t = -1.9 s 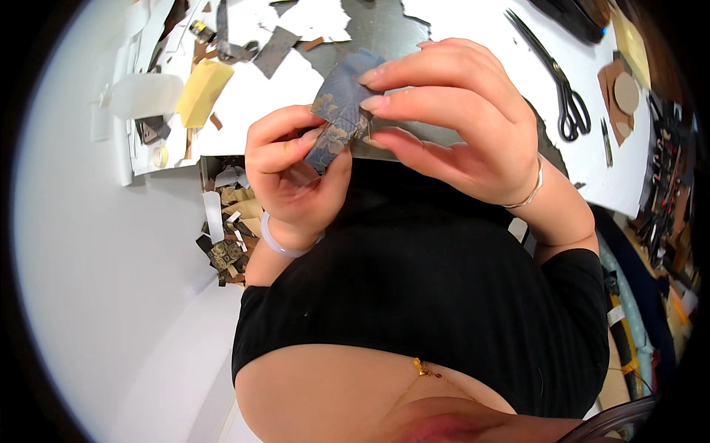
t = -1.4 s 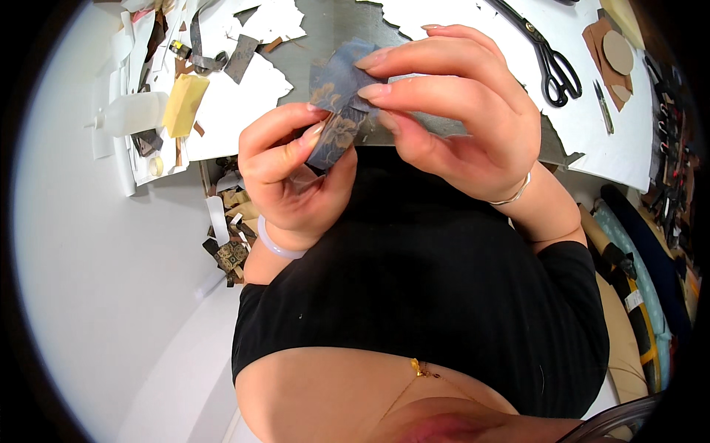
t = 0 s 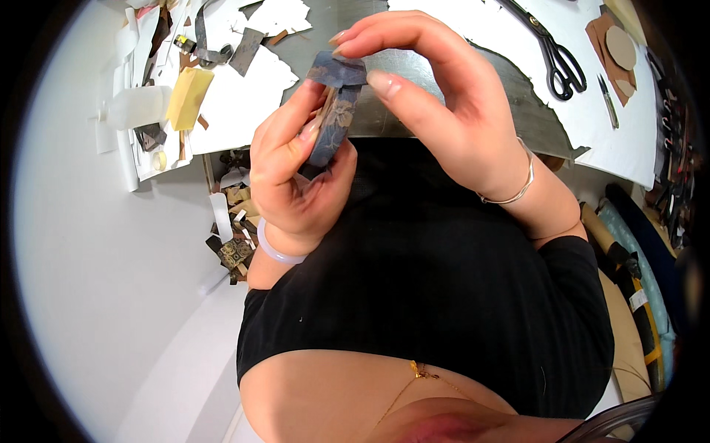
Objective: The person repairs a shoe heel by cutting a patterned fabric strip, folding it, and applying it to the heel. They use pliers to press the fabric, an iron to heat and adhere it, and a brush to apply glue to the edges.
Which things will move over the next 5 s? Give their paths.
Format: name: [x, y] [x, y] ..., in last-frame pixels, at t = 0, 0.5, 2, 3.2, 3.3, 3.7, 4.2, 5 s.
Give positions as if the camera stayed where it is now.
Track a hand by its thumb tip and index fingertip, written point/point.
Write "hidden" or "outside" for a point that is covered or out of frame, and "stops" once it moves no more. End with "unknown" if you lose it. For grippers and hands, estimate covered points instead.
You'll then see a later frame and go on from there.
fabric-edged oval cardboard heel piece: [332, 120] [314, 120] [210, 174] [257, 177] [263, 174] [275, 173] [307, 169] [319, 159]
translucent glue bottle with yellow label: [138, 107] [138, 107] [138, 107] [378, 49] [392, 53] [441, 59] [471, 59] [494, 56]
left hand: [341, 131]/[317, 122] [318, 131]/[291, 133] [188, 168]/[177, 147] [248, 178]/[232, 151] [256, 176]/[241, 148] [270, 176]/[262, 147] [296, 177]/[300, 142] [313, 170]/[311, 133]
right hand: [367, 97]/[358, 52] [338, 77]/[338, 62] [180, 73]/[159, 76] outside [537, 28]/outside [591, 75]/outside [606, 80]/[555, 2] [615, 60]/outside

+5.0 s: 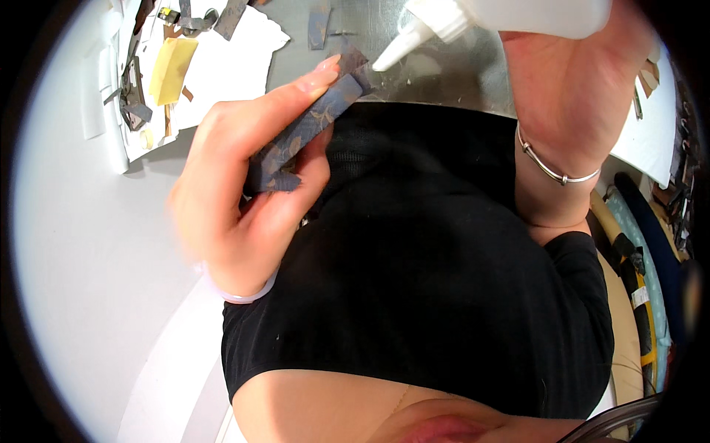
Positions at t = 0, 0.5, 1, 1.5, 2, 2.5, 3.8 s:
fabric-edged oval cardboard heel piece: [307, 131] [246, 76] [269, 68] stops
translucent glue bottle with yellow label: [527, 16] outside outside [141, 92] [144, 111] [125, 110] [659, 77]
small blue-handled brush: outside outside outside outside outside [212, 54] [406, 28]
left hand: [300, 145]/[294, 98] [207, 74]/[195, 62] [258, 67]/[166, 29] [223, 106]/[155, 82] [196, 127]/[163, 94] [164, 132]/[244, 29] [418, 20]/[443, 25]

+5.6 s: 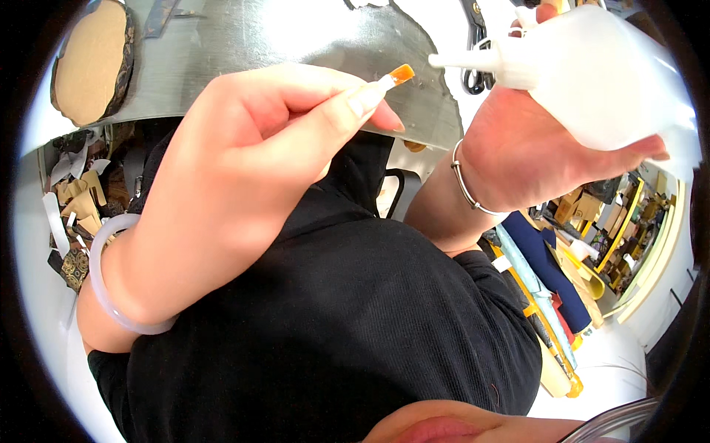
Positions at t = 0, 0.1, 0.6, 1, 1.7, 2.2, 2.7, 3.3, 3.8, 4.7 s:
translucent glue bottle with yellow label: [605, 80] [607, 80] [615, 141] [600, 130] [596, 107] [598, 104] [594, 106] hidden hidden hidden
small blue-handled brush: [385, 84] [383, 82] [370, 92] [364, 92] [373, 98] [373, 96] [373, 94] [238, 79] [76, 195] hidden
left hand: [357, 96]/[378, 126] [358, 95]/[378, 126] [352, 104]/[373, 121] [342, 101]/[370, 112] [349, 116]/[378, 122] unknown
right hand: [646, 225]/[641, 54] [647, 227]/[642, 53] [630, 269]/[651, 91] [634, 274]/[657, 98] [655, 215]/[648, 88] [654, 223]/[645, 82] [652, 231]/[649, 89] unknown

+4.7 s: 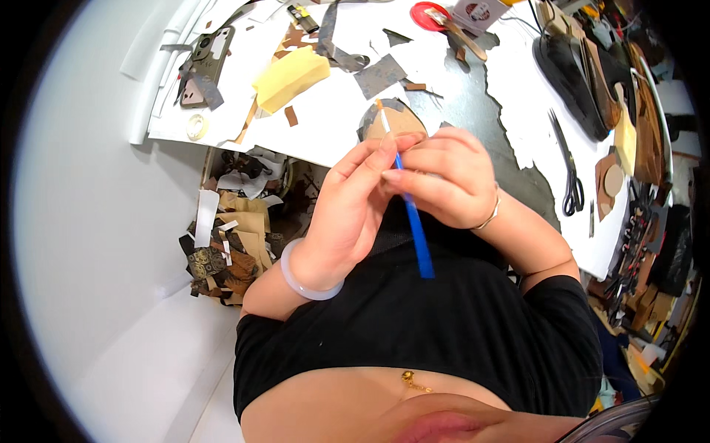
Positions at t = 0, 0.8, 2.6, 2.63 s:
fabric-edged oval cardboard heel piece: [393, 122] [393, 122] [413, 140] [416, 143]
small blue-handled brush: [404, 183] [429, 65] [448, 121] [452, 124]
left hand: [374, 142]/[401, 139] [351, 121]/[368, 98] [398, 143]/[377, 115] [401, 144]/[381, 116]
right hand: [412, 180]/[396, 167] [424, 64]/[414, 65] [482, 130]/[465, 122] [486, 132]/[470, 125]

